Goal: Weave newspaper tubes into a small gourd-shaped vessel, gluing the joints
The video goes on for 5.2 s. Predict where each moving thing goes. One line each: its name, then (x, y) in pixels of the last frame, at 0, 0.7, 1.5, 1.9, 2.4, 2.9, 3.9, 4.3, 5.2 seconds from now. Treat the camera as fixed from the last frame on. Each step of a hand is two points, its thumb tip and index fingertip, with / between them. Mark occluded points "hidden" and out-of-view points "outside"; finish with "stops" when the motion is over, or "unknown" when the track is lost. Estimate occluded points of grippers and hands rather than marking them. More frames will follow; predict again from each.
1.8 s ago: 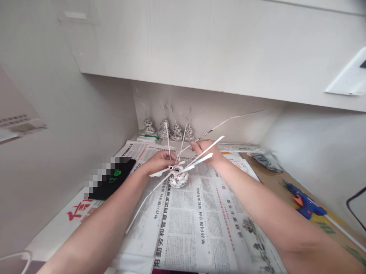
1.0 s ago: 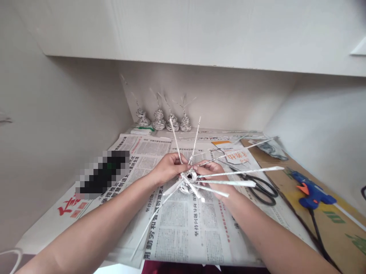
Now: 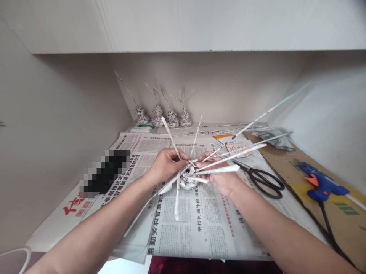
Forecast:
left hand: (191, 163)/(190, 161) (191, 159)/(187, 150) (194, 159)/(190, 159) (195, 162)/(186, 163) (191, 161)/(186, 157) (192, 161)/(188, 155) (198, 168)/(195, 165) (194, 165)/(193, 164) (193, 169)/(194, 162)
right hand: (196, 163)/(201, 161) (196, 163)/(196, 159) (193, 164)/(196, 165) (194, 166)/(198, 168) (201, 154)/(202, 166) (200, 168)/(195, 161) (213, 150)/(217, 143) (201, 160)/(202, 160) (197, 163)/(199, 163)

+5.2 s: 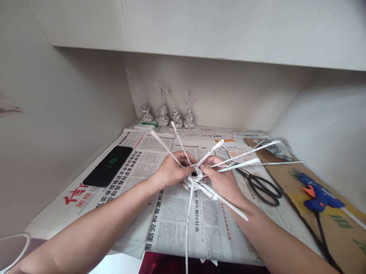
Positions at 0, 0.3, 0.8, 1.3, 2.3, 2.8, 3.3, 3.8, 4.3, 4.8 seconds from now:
half-woven newspaper gourd with protruding tubes: (193, 179) (194, 178) (193, 177) (194, 177) (196, 179) (196, 185) stops
left hand: (196, 170)/(196, 163) (199, 169)/(197, 159) (198, 165)/(195, 157) (199, 164)/(194, 158) (191, 177)/(197, 161) (200, 169)/(192, 164) (201, 167)/(191, 165) (200, 173)/(195, 170) stops
right hand: (200, 164)/(201, 164) (200, 165)/(200, 163) (200, 163)/(202, 165) (199, 163)/(201, 164) (200, 165)/(203, 166) (198, 171)/(199, 171) (198, 171)/(199, 172) (199, 167)/(199, 165) (205, 162)/(203, 165) (207, 157)/(206, 165)

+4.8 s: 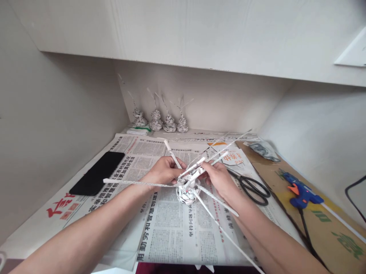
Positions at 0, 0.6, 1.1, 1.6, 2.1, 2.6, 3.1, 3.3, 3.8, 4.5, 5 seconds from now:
left hand: (193, 175)/(187, 171) (193, 174)/(189, 173) (193, 176)/(189, 172) (194, 176)/(192, 173) (188, 172)/(190, 170) (192, 172)/(188, 169) stops
right hand: (199, 160)/(199, 168) (193, 169)/(194, 173) (196, 167)/(195, 163) (203, 157)/(200, 157) (193, 170)/(195, 165) (193, 171)/(197, 169) (196, 175)/(198, 175) (195, 174)/(196, 172) (191, 171)/(191, 168) (194, 175)/(193, 172) (192, 175)/(194, 174)

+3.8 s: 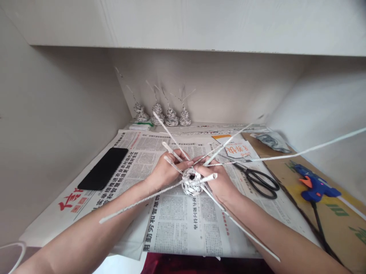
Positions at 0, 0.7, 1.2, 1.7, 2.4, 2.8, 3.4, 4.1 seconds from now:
left hand: (194, 163)/(189, 164) (195, 164)/(190, 164) (196, 165)/(191, 165) (198, 166)/(190, 164) (198, 169)/(193, 165) (196, 169)/(192, 163) (194, 163)/(190, 161) (192, 164)/(189, 162)
right hand: (194, 165)/(194, 162) (197, 170)/(197, 166) (195, 169)/(197, 169) (195, 170)/(196, 170) (197, 168)/(198, 168) (198, 157)/(204, 169) (199, 158)/(202, 164) (199, 165)/(196, 167)

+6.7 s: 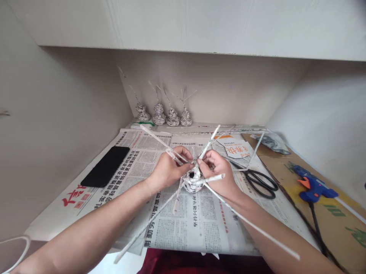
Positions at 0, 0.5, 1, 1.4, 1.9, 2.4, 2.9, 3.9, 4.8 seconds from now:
left hand: (194, 166)/(191, 160) (198, 167)/(196, 160) (195, 166)/(198, 165) (192, 164)/(195, 162) (193, 161)/(192, 158) (196, 165)/(194, 163) (198, 168)/(193, 167) (196, 164)/(191, 164) (194, 159)/(188, 154)
right hand: (198, 160)/(201, 163) (205, 154)/(204, 156) (208, 149)/(204, 148) (200, 162)/(202, 164) (198, 166)/(201, 169) (198, 161)/(202, 166) (197, 162)/(201, 165) (200, 157)/(195, 158) (194, 162)/(196, 163)

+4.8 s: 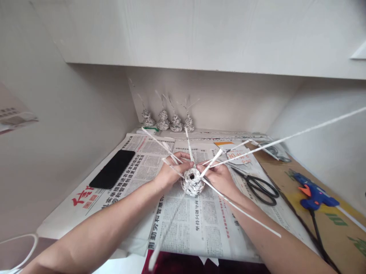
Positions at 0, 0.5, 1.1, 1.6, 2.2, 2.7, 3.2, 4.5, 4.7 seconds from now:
half-woven newspaper gourd with protruding tubes: (192, 182) (196, 185) (194, 186) (191, 182) (185, 175) (186, 176) (187, 171) (193, 177) (193, 176)
left hand: (197, 163)/(191, 159) (188, 176)/(197, 162) (197, 172)/(195, 166) (195, 170)/(193, 161) (189, 162)/(188, 156) (190, 163)/(189, 157) (192, 160)/(189, 154) (196, 165)/(191, 164) (194, 165)/(193, 165)

